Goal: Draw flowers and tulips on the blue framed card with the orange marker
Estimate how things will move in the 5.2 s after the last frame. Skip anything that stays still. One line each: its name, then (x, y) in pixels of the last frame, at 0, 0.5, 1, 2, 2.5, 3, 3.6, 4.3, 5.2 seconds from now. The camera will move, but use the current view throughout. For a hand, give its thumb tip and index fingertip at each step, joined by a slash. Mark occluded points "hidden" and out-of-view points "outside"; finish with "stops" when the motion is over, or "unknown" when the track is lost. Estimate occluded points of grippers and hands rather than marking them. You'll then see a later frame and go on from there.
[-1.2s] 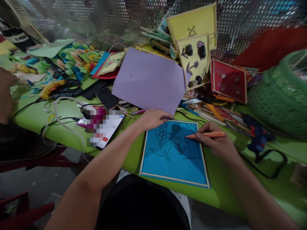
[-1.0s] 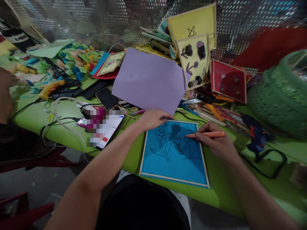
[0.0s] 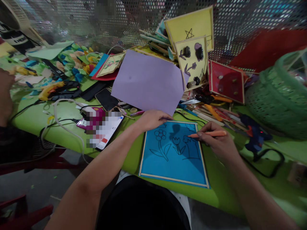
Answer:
orange marker: (208, 134) (209, 134) (211, 134) (214, 134) (215, 135) (215, 136) (214, 138) (214, 139) (213, 143)
right hand: (195, 131)/(202, 134) (197, 130)/(203, 133) (199, 130)/(205, 133) (202, 131)/(209, 135) (204, 131)/(210, 136) (203, 133)/(210, 137) (204, 137)/(210, 140) (203, 137)/(209, 141) (204, 142)/(209, 145)

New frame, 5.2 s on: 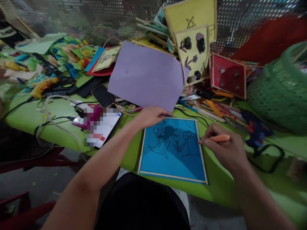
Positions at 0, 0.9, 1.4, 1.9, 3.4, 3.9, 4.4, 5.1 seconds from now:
orange marker: (214, 139) (230, 129) (230, 127) (234, 127) (234, 129) (233, 129) (232, 128) (230, 127)
right hand: (204, 139)/(210, 142) (220, 126)/(223, 130) (221, 120)/(220, 129) (224, 117)/(226, 126) (223, 121)/(225, 131) unknown

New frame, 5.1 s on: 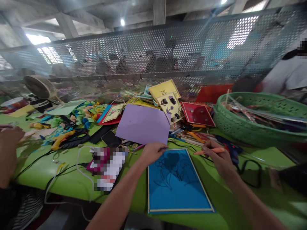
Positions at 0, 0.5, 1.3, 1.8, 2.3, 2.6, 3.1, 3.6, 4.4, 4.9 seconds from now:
left hand: (165, 150)/(169, 148) (164, 149)/(168, 148) (164, 149)/(169, 149) (165, 151)/(170, 150) (165, 151)/(166, 150) (165, 150)/(167, 150) (166, 151)/(168, 150) (166, 150)/(168, 149) (161, 143)/(164, 143) (168, 141)/(171, 142)

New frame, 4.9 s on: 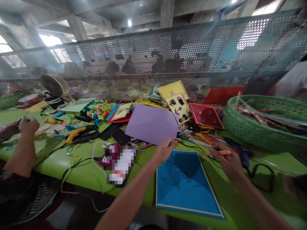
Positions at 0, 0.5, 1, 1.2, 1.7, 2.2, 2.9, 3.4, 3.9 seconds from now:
orange marker: (217, 153) (219, 150) (202, 145) (204, 147) (203, 149) (198, 150) (201, 142) (199, 145) (196, 146)
left hand: (177, 140)/(179, 141) (178, 143)/(180, 136) (181, 143)/(179, 143) (182, 144)/(181, 144) (185, 146)/(184, 146) (185, 146)/(184, 148) (176, 146)/(176, 144) (171, 150)/(170, 148) (170, 149)/(170, 148)
right hand: (210, 148)/(213, 154) (211, 146)/(214, 148) (205, 142)/(203, 143) (207, 144)/(206, 147) (204, 145)/(203, 148) (200, 147)/(196, 148) (204, 143)/(204, 142) (197, 146)/(196, 144) (197, 147)/(193, 144)

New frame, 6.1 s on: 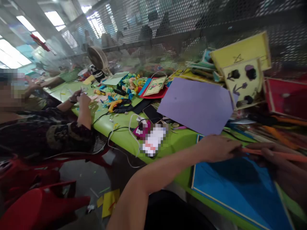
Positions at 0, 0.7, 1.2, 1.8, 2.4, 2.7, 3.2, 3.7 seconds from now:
orange marker: (271, 154) (267, 149) (276, 151) outside outside outside outside (273, 150)
left hand: (244, 154)/(236, 150) (241, 151)/(229, 149) (246, 152)/(230, 150) (241, 147)/(227, 147) (214, 139)/(214, 137) (210, 137)/(210, 134) (207, 135)/(207, 135) (207, 136)/(207, 135)
right hand: (256, 150)/(248, 147) (263, 145)/(253, 148) (269, 145)/(259, 150) outside outside outside outside (257, 145)/(259, 148)

